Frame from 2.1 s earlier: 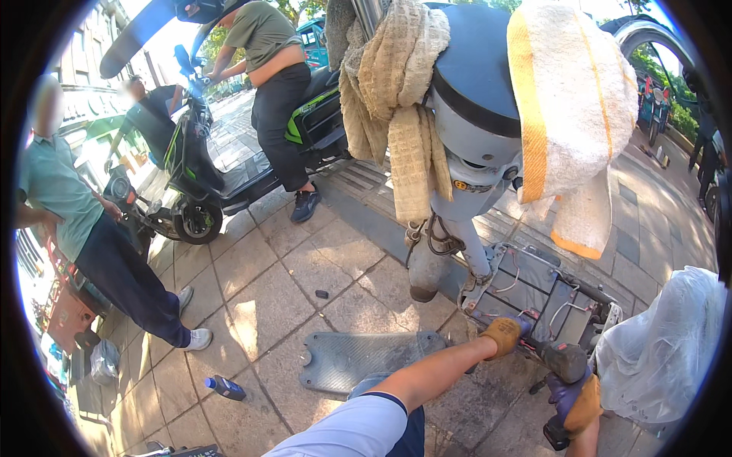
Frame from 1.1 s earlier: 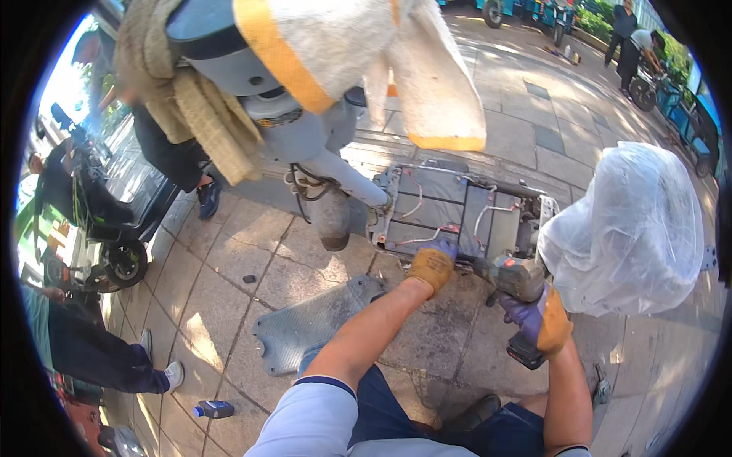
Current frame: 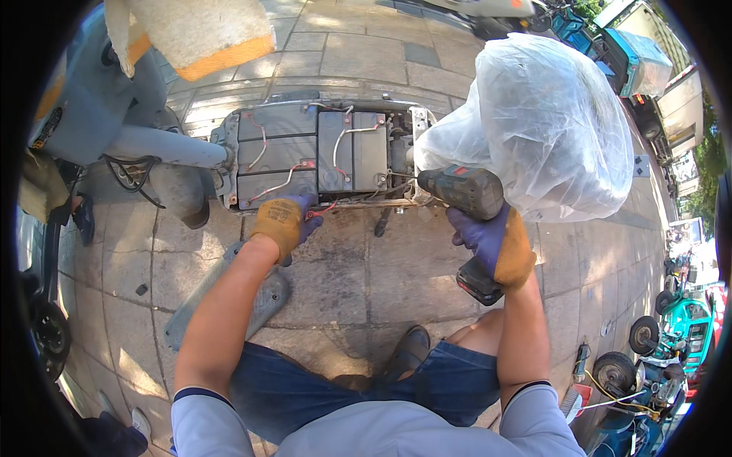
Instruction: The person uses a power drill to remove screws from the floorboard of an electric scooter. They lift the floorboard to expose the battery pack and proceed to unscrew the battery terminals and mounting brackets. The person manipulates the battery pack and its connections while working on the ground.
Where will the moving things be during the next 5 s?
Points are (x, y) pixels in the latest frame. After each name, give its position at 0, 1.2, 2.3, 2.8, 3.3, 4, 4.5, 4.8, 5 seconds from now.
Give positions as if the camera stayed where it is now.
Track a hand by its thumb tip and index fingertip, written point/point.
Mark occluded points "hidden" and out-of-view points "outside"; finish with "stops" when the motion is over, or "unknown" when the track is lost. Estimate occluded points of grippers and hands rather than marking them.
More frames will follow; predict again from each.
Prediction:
cordless power drill: (463, 191) (434, 168) (445, 179) (465, 198) (465, 198) (497, 211) (506, 211) (486, 206) (474, 200)
left hand: (316, 221)/(311, 204) (362, 189)/(359, 170) (375, 196)/(376, 169) (380, 188)/(383, 183) (379, 178)/(380, 172) (392, 198)/(394, 190) (379, 234)/(384, 231) (384, 231)/(396, 215) (382, 231)/(399, 207)
right hand: (453, 211)/(458, 205) (424, 197)/(430, 196) (438, 213)/(440, 197) (457, 222)/(455, 211) (460, 216)/(461, 206) (493, 234)/(493, 217) (502, 234)/(500, 229) (477, 229)/(474, 225) (464, 221)/(463, 218)

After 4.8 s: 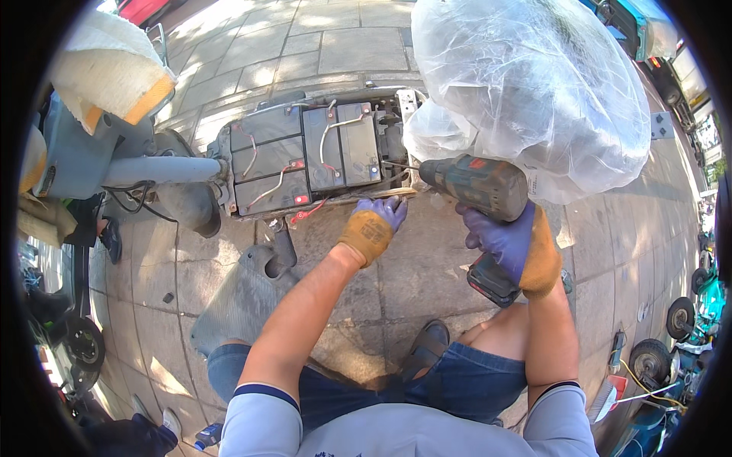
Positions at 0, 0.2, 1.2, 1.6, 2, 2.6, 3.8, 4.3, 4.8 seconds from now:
cordless power drill: (478, 185) (462, 179) (371, 187) (360, 166) (349, 161) (391, 88) (353, 108) (392, 53) (404, 70)
white battery jumper wire: (326, 129) (326, 129) (326, 129) (326, 129) (326, 129) (323, 129) (311, 129) (310, 129) (300, 125)
left hand: (388, 223)/(400, 205) (384, 223)/(400, 196) (339, 182)/(339, 167) (344, 179)/(347, 172) (353, 180)/(352, 172) (351, 172)/(348, 170) (349, 169)/(345, 166) (352, 169)/(348, 168) (339, 168)/(339, 163)
right hand: (467, 212)/(468, 207) (450, 204)/(454, 201) (389, 207)/(386, 162) (369, 195)/(360, 152) (358, 189)/(353, 147) (382, 119)/(392, 116) (352, 128)/(365, 108) (375, 74)/(392, 84) (383, 91)/(397, 103)

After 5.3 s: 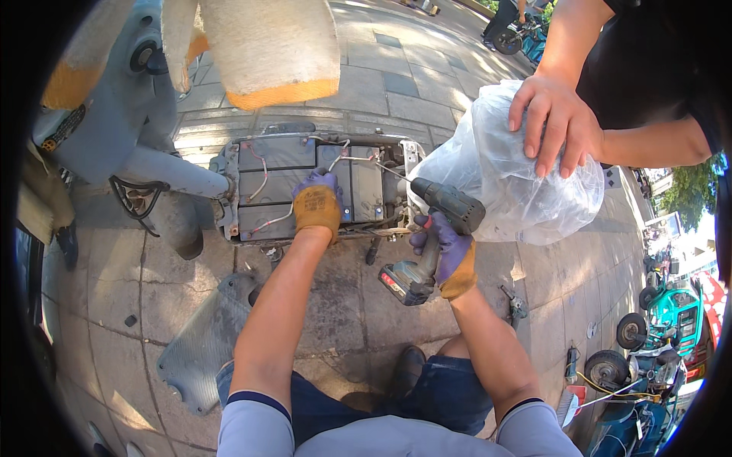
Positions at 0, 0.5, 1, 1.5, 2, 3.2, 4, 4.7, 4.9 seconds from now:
cordless power drill: (450, 205) (457, 215) (467, 219) (468, 226) (480, 246) (324, 311) (287, 302) (405, 206) (407, 195)
white battery jumper wire: (341, 159) (333, 167) (352, 264) (362, 317) (352, 317) stops
left hand: (332, 188)/(329, 182) (314, 184)/(307, 182) (324, 272)/(318, 268) (352, 314)/(336, 310) (371, 164)/(363, 158) (264, 252)/(281, 246) (226, 257)/(243, 247) (288, 253)/(277, 244) (266, 257)/(250, 243)
right hand: (437, 216)/(431, 211) (446, 226)/(440, 216) (456, 233)/(448, 228) (459, 239)/(451, 230) (462, 237)/(456, 230) (329, 334)/(320, 299) (290, 331)/(282, 276) (390, 232)/(387, 222) (395, 218)/(397, 212)

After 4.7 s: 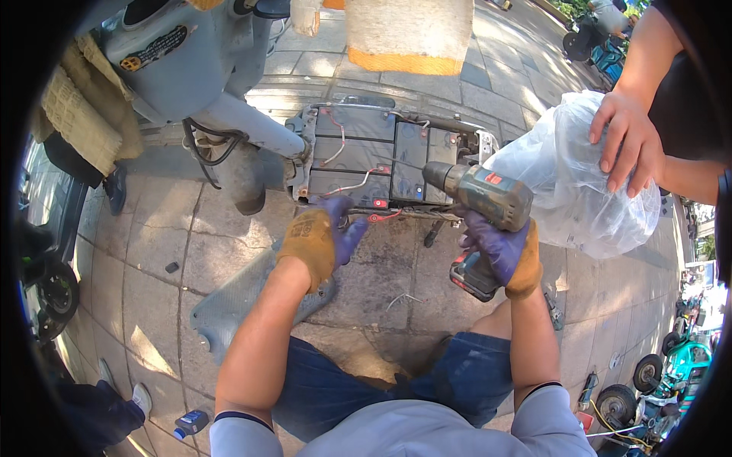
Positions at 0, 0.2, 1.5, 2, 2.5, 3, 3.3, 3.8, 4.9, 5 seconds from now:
cordless power drill: (485, 193) (488, 182) (444, 161) (435, 153) (418, 136) (425, 165) (423, 164) (425, 160) (444, 148) (470, 147)
left hand: (360, 221)/(348, 211) (333, 222)/(318, 206) (357, 246)/(346, 226) (359, 242)/(346, 225) (365, 189)/(353, 176) (380, 177)/(381, 172) (375, 180)/(377, 176) (379, 175)/(379, 170) (376, 166)/(377, 164) (371, 158)/(370, 157)
right hand: (468, 215)/(464, 206) (476, 203)/(475, 198) (435, 187)/(438, 176) (428, 180)/(426, 159) (419, 171)/(423, 139) (415, 188)/(421, 184) (421, 188)/(417, 187) (428, 186)/(426, 175) (450, 179)/(448, 154) (465, 180)/(464, 153)

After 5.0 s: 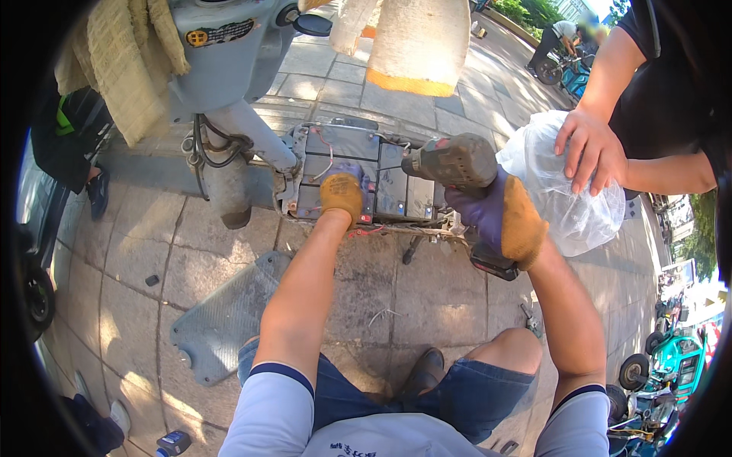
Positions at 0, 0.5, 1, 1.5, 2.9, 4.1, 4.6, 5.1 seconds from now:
cordless power drill: (453, 161) (372, 206) (352, 204) (348, 189) (332, 216) (312, 195) (459, 198) (477, 212)
white battery jumper wire: (318, 208) (321, 203) (312, 208) hidden hidden hidden (325, 193) (366, 306)
left hand: (356, 177)/(354, 176) (316, 181)/(314, 182) (300, 214)/(301, 210) (304, 217)/(307, 205) (310, 221)/(308, 215) (306, 225)/(296, 220) (304, 211)/(296, 209) (344, 308)/(341, 306)
right hand: (449, 190)/(447, 167) (377, 234)/(377, 196) (359, 230)/(358, 194) (352, 214)/(351, 188) (343, 255)/(342, 206) (335, 220)/(331, 183) (448, 220)/(448, 211) (467, 230)/(467, 221)

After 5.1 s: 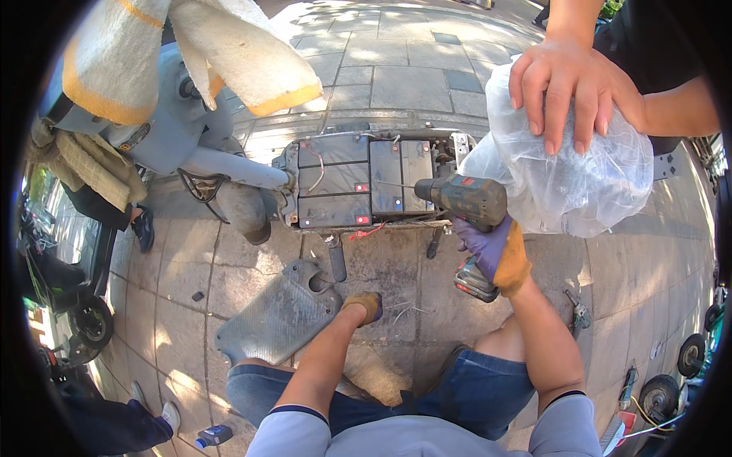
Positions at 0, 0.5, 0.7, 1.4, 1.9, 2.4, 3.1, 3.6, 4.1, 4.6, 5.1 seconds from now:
cordless power drill: (464, 198) (356, 180) (331, 178) (307, 177) (297, 167) (318, 197) (295, 163) (303, 163) (292, 164) (297, 164) (302, 162)
left hand: (370, 309)/(368, 307) (344, 256)/(339, 246) (324, 255)/(325, 242) (343, 244)/(347, 232) (357, 235)/(358, 223) (345, 245)/(349, 232) (335, 241)/(337, 228) (314, 236)/(314, 223) (318, 197)/(310, 190) (308, 194)/(309, 188) (265, 127)/(296, 119)
right hand: (452, 221)/(457, 210) (358, 208)/(361, 180) (331, 200)/(332, 176) (318, 201)/(305, 167) (303, 195)/(300, 165) (339, 192)/(301, 165) (308, 180)/(308, 165) (326, 159)/(288, 152) (311, 164)/(276, 148) (302, 137)/(265, 150) (310, 140)/(294, 137)

